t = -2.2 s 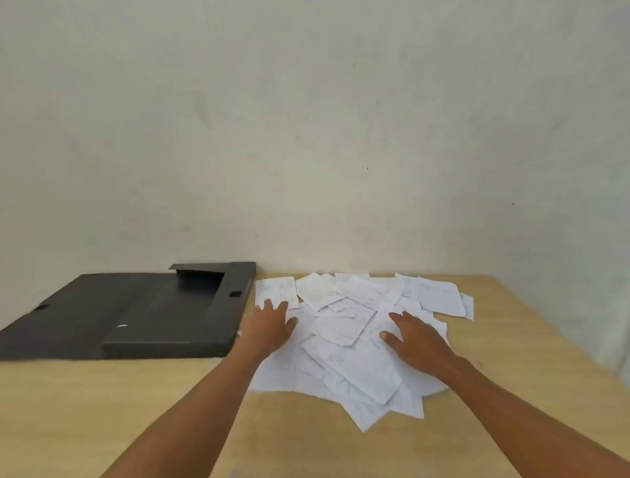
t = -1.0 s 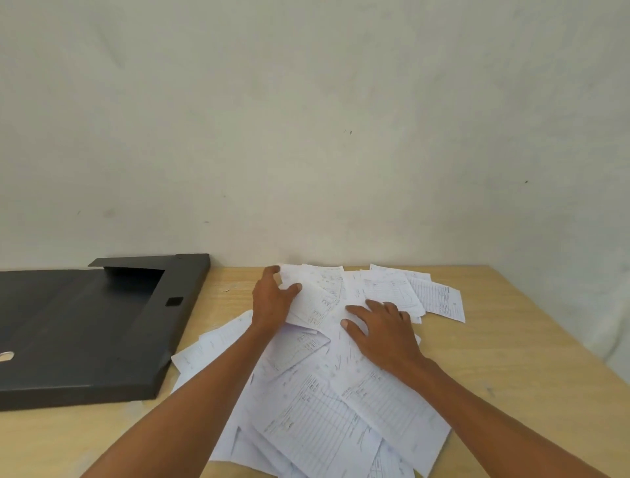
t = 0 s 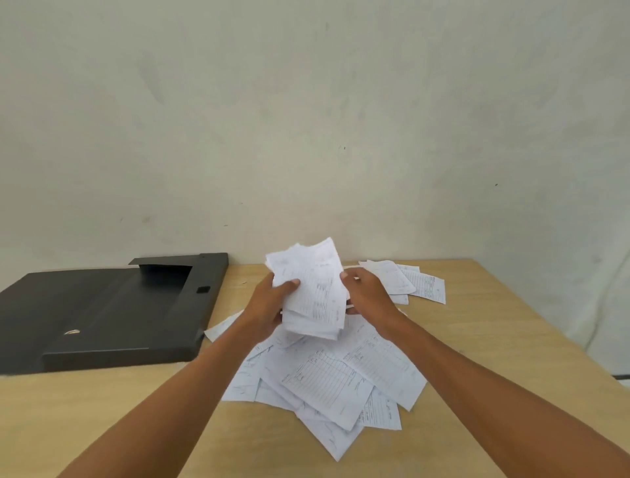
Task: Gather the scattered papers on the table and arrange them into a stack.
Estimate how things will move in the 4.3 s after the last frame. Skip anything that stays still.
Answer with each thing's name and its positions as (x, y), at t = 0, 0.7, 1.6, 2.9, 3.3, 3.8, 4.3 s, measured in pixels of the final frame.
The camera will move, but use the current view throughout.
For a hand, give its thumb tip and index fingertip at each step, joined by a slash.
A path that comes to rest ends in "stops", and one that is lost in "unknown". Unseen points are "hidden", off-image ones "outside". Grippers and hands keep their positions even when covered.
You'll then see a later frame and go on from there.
stack of white paper receipts: (310, 289) (314, 323) (303, 305) stops
left hand: (298, 284)/(297, 275) (292, 302)/(300, 300) (291, 293)/(293, 282) (297, 294)/(290, 287) (283, 301)/(285, 286) (278, 290)/(289, 286) (285, 296)/(289, 290)
right hand: (344, 272)/(342, 272) (355, 307)/(362, 309) (392, 291)/(395, 288) (313, 329)/(336, 291) (354, 280)/(358, 288) (319, 322)/(308, 327) (367, 291)/(348, 283)

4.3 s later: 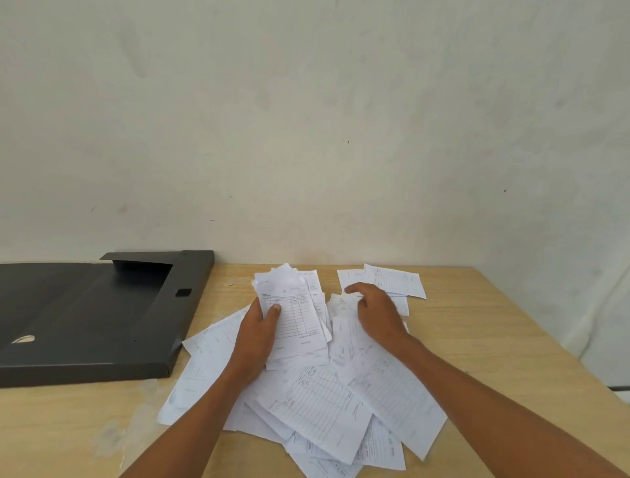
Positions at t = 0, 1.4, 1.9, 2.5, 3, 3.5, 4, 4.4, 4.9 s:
stack of white paper receipts: (292, 315) (298, 319) (299, 318) (297, 317) (311, 291) (273, 362) (301, 362) (307, 344) (294, 365)
small bunch of white paper slips: (392, 283) (377, 289) (381, 294) (382, 260) hidden hidden hidden hidden hidden
loose bunch of white receipts: (354, 394) (354, 394) (354, 394) (354, 394) (354, 394) (372, 390) (377, 411) (379, 427) (379, 427)
left hand: (276, 303)/(280, 296) (280, 302)/(282, 291) (280, 302)/(281, 290) (280, 302)/(280, 291) (307, 270)/(310, 264) (259, 346)/(262, 334) (284, 334)/(289, 330) (288, 325)/(285, 315) (285, 346)/(280, 327)
right hand: (366, 301)/(346, 290) (362, 288)/(374, 274) (364, 295)/(378, 277) (384, 257)/(386, 248) (318, 280)/(319, 285) (360, 361)/(385, 347) (332, 363)/(352, 362) (336, 302)/(352, 311) (328, 335)/(326, 346)

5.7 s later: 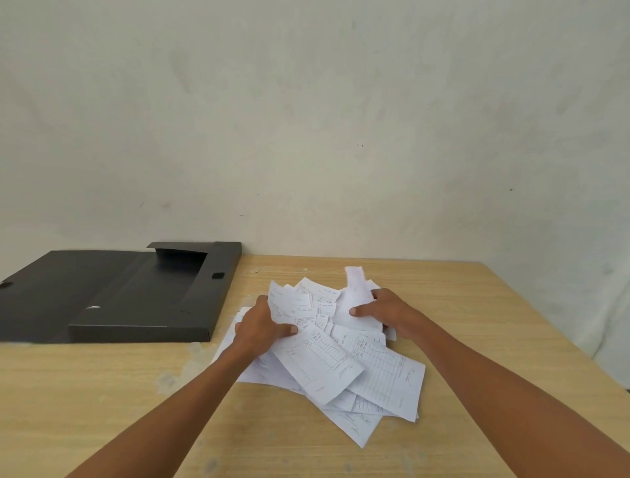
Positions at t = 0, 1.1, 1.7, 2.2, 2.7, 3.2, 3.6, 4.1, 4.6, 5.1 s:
stack of white paper receipts: (307, 337) (299, 326) (288, 309) (270, 318) (278, 331) (277, 324) (318, 312) (323, 313) (323, 314) (329, 319)
loose bunch of white receipts: (384, 373) (384, 373) (384, 373) (382, 373) (357, 362) (375, 336) (366, 288) (347, 294) (350, 295) hidden
left hand: (299, 327)/(276, 302) (291, 306)/(290, 293) (269, 291)/(273, 280) (256, 299)/(255, 287) (266, 312)/(264, 301) (264, 302)/(266, 292) (294, 289)/(304, 281) (296, 293)/(301, 283) (291, 293)/(298, 284) (324, 301)/(318, 288)
right hand: (351, 315)/(357, 306) (297, 331)/(327, 298) (336, 285)/(342, 289) (370, 369)/(391, 335) (339, 353)/(363, 342) (374, 308)/(376, 297) (371, 266)/(373, 255) (366, 273)/(367, 272) (376, 268)/(373, 268) (341, 273)/(357, 275)

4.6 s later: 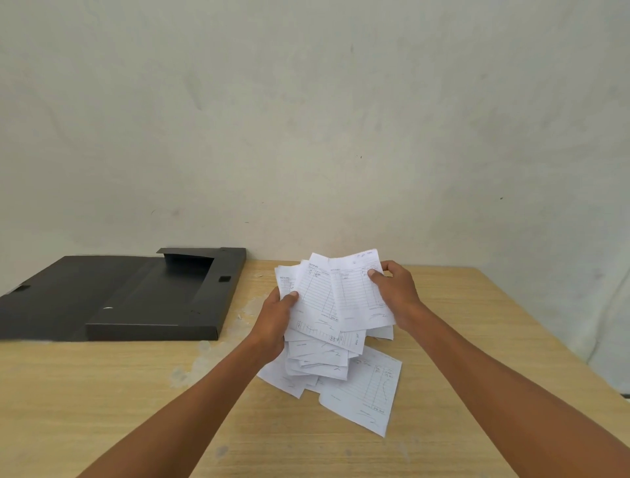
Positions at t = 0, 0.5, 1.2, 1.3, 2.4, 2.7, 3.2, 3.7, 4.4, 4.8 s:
stack of white paper receipts: (325, 313) (330, 318) (329, 324) (329, 323) (318, 313) (314, 314) (316, 317) (318, 330) (315, 301) (306, 286)
left hand: (295, 294)/(301, 286) (326, 301)/(320, 289) (310, 310)/(309, 297) (309, 312)/(310, 299) (298, 300)/(293, 288) (292, 303)/(288, 288) (298, 310)/(293, 297) (303, 310)/(300, 294) (304, 285)/(296, 267) (294, 268)/(284, 249)
right hand: (374, 270)/(371, 271) (342, 275)/(356, 277) (380, 251)/(374, 254) (386, 244)/(380, 246) (342, 298)/(349, 311) (353, 294)/(356, 297) (386, 256)/(377, 254) (349, 226)/(336, 230) (335, 266)/(346, 262) (332, 262)/(329, 248)

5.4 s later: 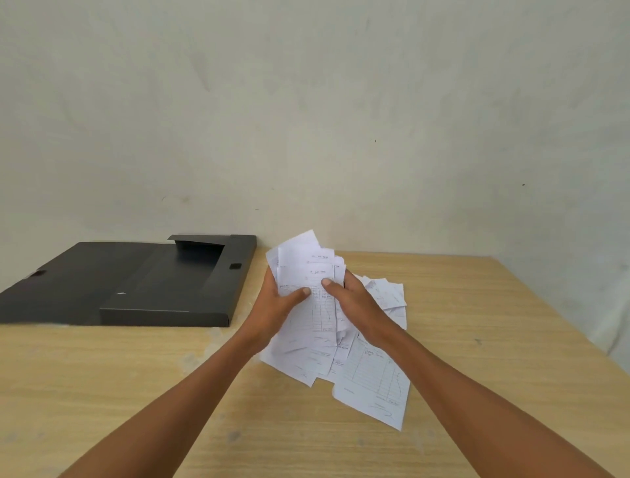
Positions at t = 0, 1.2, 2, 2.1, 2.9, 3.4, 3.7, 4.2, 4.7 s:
stack of white paper receipts: (309, 298) (309, 298) (299, 314) (301, 314) (297, 299) (289, 292) (286, 290) (312, 298) (290, 285)
bunch of white receipt sheets: (305, 362) (305, 362) (332, 347) (338, 343) (378, 274) hidden hidden hidden hidden
fanned bunch of white paper slips: (387, 298) (387, 298) (387, 298) (387, 298) (387, 298) (387, 298) (358, 292) (352, 282) (351, 278)
left hand: (310, 285)/(294, 258) (310, 294)/(297, 270) (295, 314)/(291, 306) (298, 313)/(295, 305) (293, 294)/(292, 277) (281, 289)/(281, 277) (276, 282)/(275, 276) (307, 287)/(307, 284) (284, 285)/(285, 281)
right hand: (326, 278)/(318, 268) (318, 281)/(342, 258) (343, 313)/(353, 312) (340, 315)/(352, 309) (387, 258)/(380, 249) (356, 273)/(355, 274) (387, 288)/(405, 289) (347, 285)/(365, 284) (350, 300)/(355, 295)

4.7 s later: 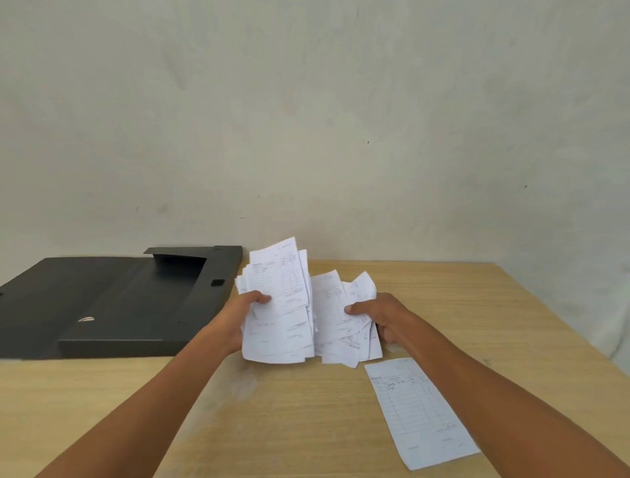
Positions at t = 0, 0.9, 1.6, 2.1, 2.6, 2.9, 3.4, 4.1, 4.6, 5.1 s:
stack of white paper receipts: (278, 304) (308, 316) (308, 337) (329, 345) (309, 346) (307, 339) (328, 324) (328, 306) (335, 287) (336, 314)
single white receipt sheet: (418, 412) (418, 412) (418, 412) (418, 412) (420, 410) (389, 365) hidden hidden hidden hidden
left hand: (271, 304)/(273, 298) (300, 316)/(301, 296) (308, 339)/(312, 320) (331, 327)/(334, 323) (307, 345)/(310, 323) (309, 334)/(311, 314) (328, 313)/(327, 292) (320, 302)/(299, 284) (317, 292)/(309, 276) (336, 317)/(314, 293)
right hand: (344, 318)/(350, 312) (349, 300)/(352, 299) (408, 232)/(398, 232) (344, 287)/(353, 281) (396, 396)/(400, 362) (378, 332)/(384, 321) (331, 293)/(360, 254) (345, 309)/(351, 289) (350, 299)/(355, 284) (341, 315)/(355, 298)

